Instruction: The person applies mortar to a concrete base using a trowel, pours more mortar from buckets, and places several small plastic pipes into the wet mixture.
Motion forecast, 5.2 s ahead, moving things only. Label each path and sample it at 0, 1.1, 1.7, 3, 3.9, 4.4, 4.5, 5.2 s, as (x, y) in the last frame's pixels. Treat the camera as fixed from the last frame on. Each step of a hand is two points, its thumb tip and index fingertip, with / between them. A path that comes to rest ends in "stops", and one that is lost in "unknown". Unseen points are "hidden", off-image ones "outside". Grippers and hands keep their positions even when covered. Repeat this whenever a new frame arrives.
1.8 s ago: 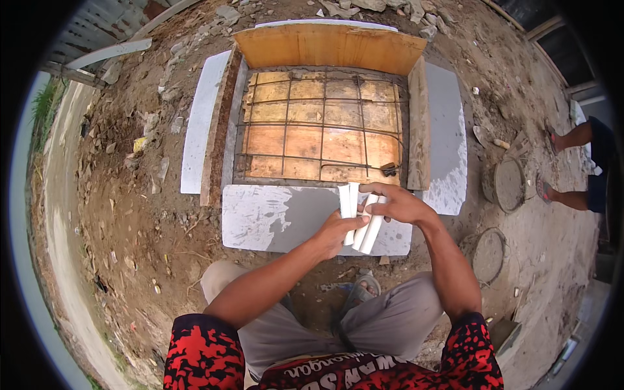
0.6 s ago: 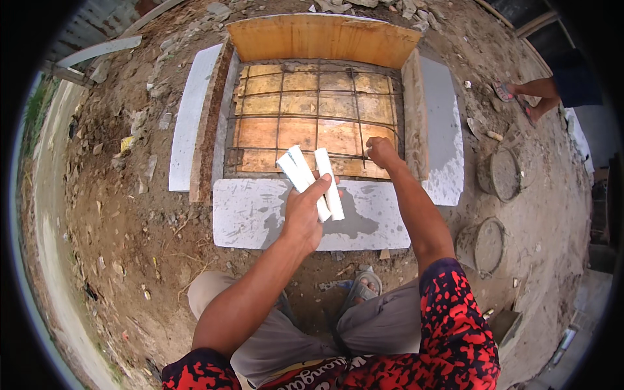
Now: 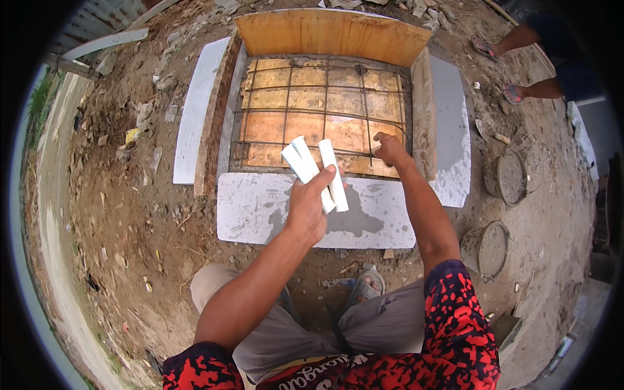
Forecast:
short white plastic pipe: (376, 149) (381, 151) (372, 145) (381, 213) (372, 233) stops
bunch of short white plastic pipes: hidden (246, 150) (253, 148) (351, 152) (373, 205) (354, 218) stops
mortar bucket with wire handle: (486, 250) (486, 250) (486, 250) (486, 250) (486, 250) (493, 239) (493, 240) (486, 221)
right hand: (378, 151)/(375, 137) (381, 151)/(379, 136) (375, 139)/(369, 131) (384, 195)/(382, 195) (488, 247)/(488, 246) (546, 241)/(540, 236) (543, 233)/(538, 231) unknown

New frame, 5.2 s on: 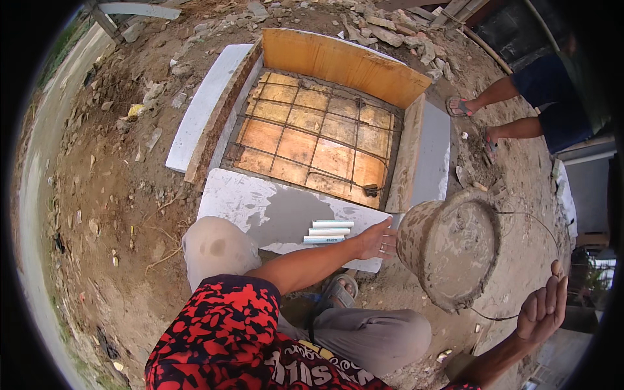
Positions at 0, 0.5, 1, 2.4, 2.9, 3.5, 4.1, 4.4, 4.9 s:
mortar bucket with wire handle: (450, 250) (313, 128) (342, 102) (369, 57) (351, 110) (384, 92) (466, 292) (468, 310) (468, 310)
left hand: (392, 221)/(399, 229) (254, 119)/(276, 118) (287, 71)/(281, 81) (308, 18)/(311, 16) (287, 42)/(290, 49) (269, 93)/(263, 91) (335, 111)/(333, 102) (400, 186)/(401, 177) (377, 167)/(376, 153)
right hand: (564, 280)/(556, 260) (377, 77)/(365, 86) (392, 80)/(389, 80) (389, 82)/(387, 86) (378, 127)/(375, 125) (434, 50)/(421, 49) (510, 273)/(504, 280) (514, 262)/(517, 266) (516, 199)/(522, 187)

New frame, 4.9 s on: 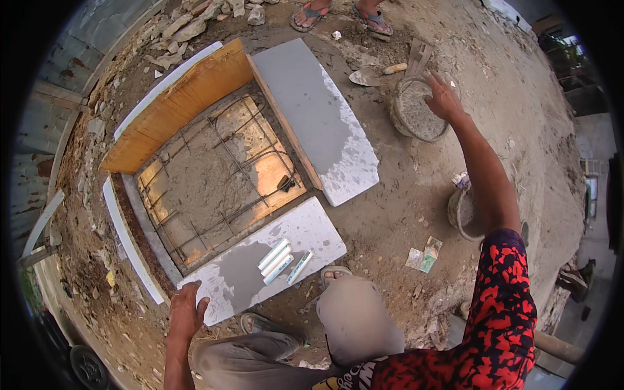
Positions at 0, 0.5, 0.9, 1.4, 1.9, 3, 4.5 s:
mortar bucket with wire handle: (419, 109) (419, 109) (417, 115) (459, 117) (296, 243) (159, 82) (438, 119)
left hand: (212, 302)/(205, 284) outside (453, 353)/(428, 352) (271, 169)/(289, 174) (129, 288)/(130, 267) unknown
right hand: (432, 96)/(429, 74) (485, 61)/(472, 42) (454, 50)/(457, 56) unknown

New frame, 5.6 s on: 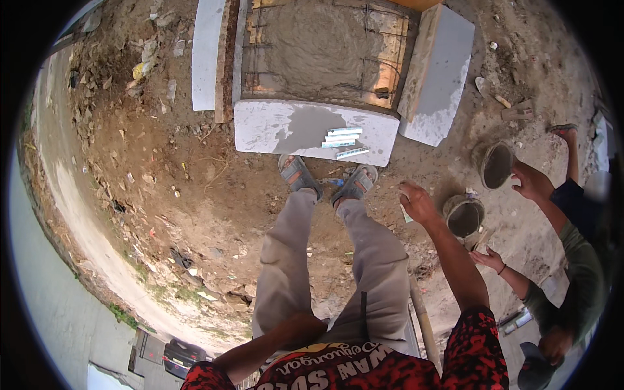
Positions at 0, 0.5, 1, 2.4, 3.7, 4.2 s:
short white plastic pipe: (352, 152) (352, 152) (385, 109) (356, 79) (359, 84) (360, 85)
left hand: (323, 328)/(318, 327) (366, 197)/(368, 188) (351, 187)/(357, 177) (334, 204)/(338, 196) (336, 202)/(343, 194) (336, 201)/(344, 192)
right hand: (403, 195)/(400, 184) (371, 154)/(368, 147) (388, 126)/(390, 120) (352, 92)/(352, 90) (360, 101)/(355, 91) (358, 98)/(356, 96)

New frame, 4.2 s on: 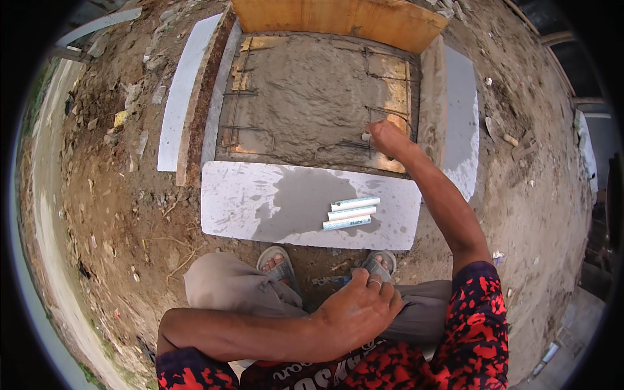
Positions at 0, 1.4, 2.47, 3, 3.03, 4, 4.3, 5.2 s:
short white plastic pipe with blue print: (355, 204) (352, 206) (406, 79) (370, 54) (369, 55) (365, 50) (362, 51) (365, 35)
left hand: (373, 314)/(387, 293) (378, 319)/(392, 298) (274, 175)/(262, 156) (258, 157)/(250, 143) (258, 156)/(250, 143) (261, 150)/(254, 139) (261, 150)/(254, 139) (272, 146)/(265, 136)
right hand: (376, 137)/(373, 135) (374, 211)/(367, 198) (423, 76)/(427, 73) (379, 44)/(374, 42) (378, 44)/(374, 42) (371, 38)/(367, 37) (367, 37)/(364, 36) (362, 28)/(361, 28)

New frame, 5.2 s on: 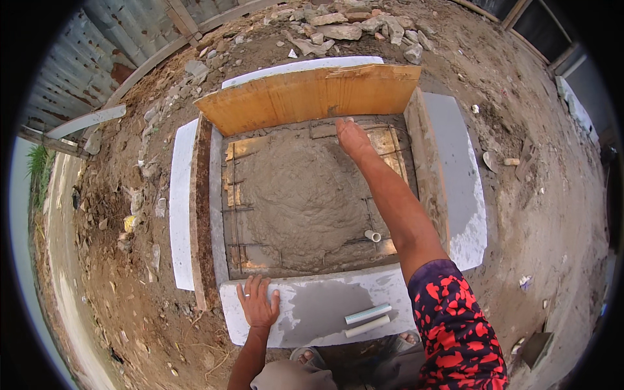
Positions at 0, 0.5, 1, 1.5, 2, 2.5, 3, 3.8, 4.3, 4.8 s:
short white plastic pipe with blue print: (348, 123) (345, 139) (339, 144) (335, 146) (335, 149) (334, 148) (337, 158) (336, 166) (334, 163) (335, 161)
right hand: (343, 130)/(342, 128) (350, 131)/(347, 129) (344, 137)/(339, 133) (341, 139)/(338, 136) (339, 143)/(336, 138) (337, 146)/(334, 136) (345, 154)/(339, 149) (341, 162)/(339, 160) (341, 158)/(340, 155) (339, 163)/(336, 155)

